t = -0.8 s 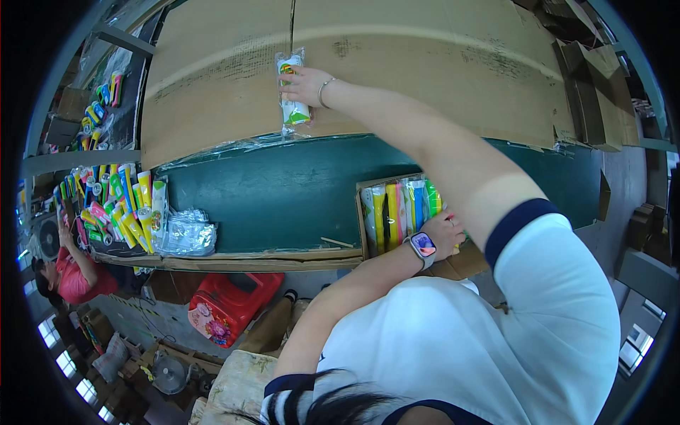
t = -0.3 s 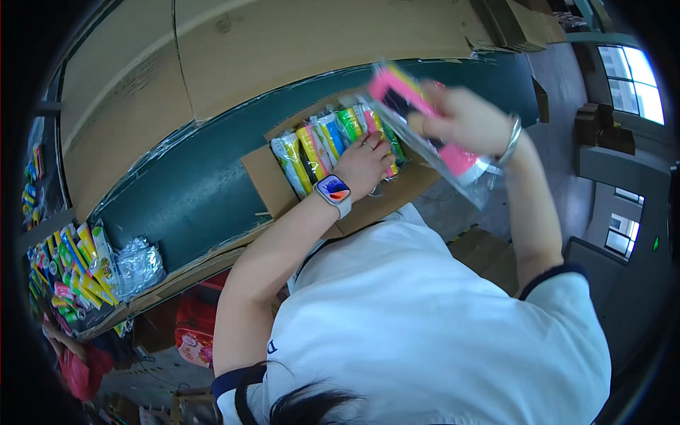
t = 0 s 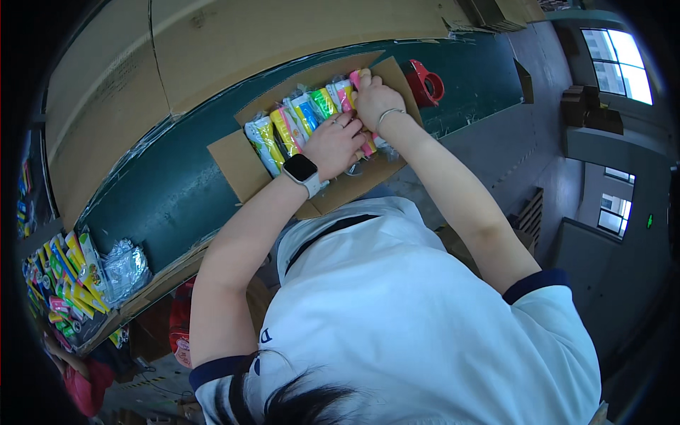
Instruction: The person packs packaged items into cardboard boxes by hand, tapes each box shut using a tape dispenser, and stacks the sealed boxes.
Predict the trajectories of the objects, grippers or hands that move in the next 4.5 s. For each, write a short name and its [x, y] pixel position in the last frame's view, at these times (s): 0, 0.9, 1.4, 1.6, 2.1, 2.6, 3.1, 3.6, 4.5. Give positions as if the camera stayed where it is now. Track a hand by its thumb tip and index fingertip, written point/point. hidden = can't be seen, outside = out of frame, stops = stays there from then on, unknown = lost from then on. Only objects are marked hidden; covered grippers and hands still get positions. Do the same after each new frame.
cardboard box of colorful packets: [317, 134] [317, 134] [315, 148] [318, 146] [333, 135] [330, 135] [333, 133] [331, 128] [338, 144]
left hand: [356, 156]/[364, 137] [329, 157]/[335, 127] [349, 164]/[354, 130] [354, 163]/[362, 127] [387, 178]/[393, 145] [314, 84]/[301, 90] [362, 161]/[342, 130] [321, 98]/[313, 80] [326, 114]/[317, 101]
right hand: [357, 94]/[372, 80] [415, 91]/[407, 79] [354, 106]/[353, 86] [362, 34]/[340, 26] [332, 124]/[315, 104] [358, 54]/[354, 52] [340, 95]/[342, 83] [347, 156]/[344, 148] [366, 143]/[358, 113]

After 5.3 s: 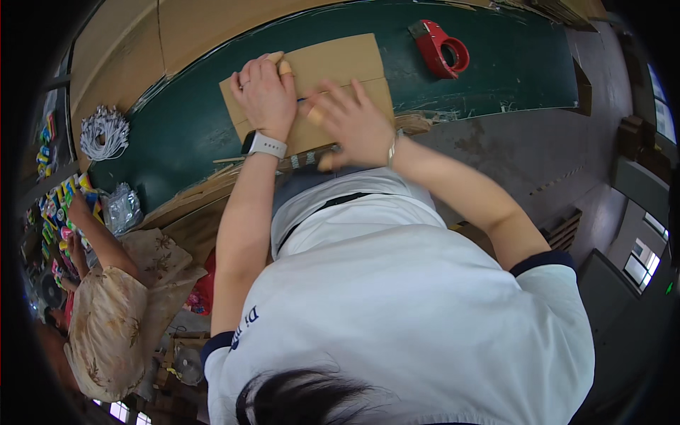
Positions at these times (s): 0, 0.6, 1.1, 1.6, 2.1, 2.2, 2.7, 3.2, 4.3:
red tape dispenser: [440, 49] [440, 49] [438, 44] [344, 82] [354, 94] [355, 95] [350, 92] [352, 88] [424, 78]
left hand: [285, 70]/[276, 57] [290, 77]/[280, 61] [293, 75]/[281, 60] [293, 75]/[281, 60] [263, 96]/[285, 87] [280, 93]/[308, 92] [292, 99]/[302, 94] [215, 137]/[219, 135] [257, 76]/[261, 66]
right hand: [329, 139]/[325, 91] [326, 91]/[334, 51] [428, 55]/[443, 54] [363, 95]/[359, 90] [371, 102]/[366, 98] [371, 103]/[366, 98] [365, 99]/[363, 98] [360, 90]/[370, 90] [418, 78]/[443, 78]

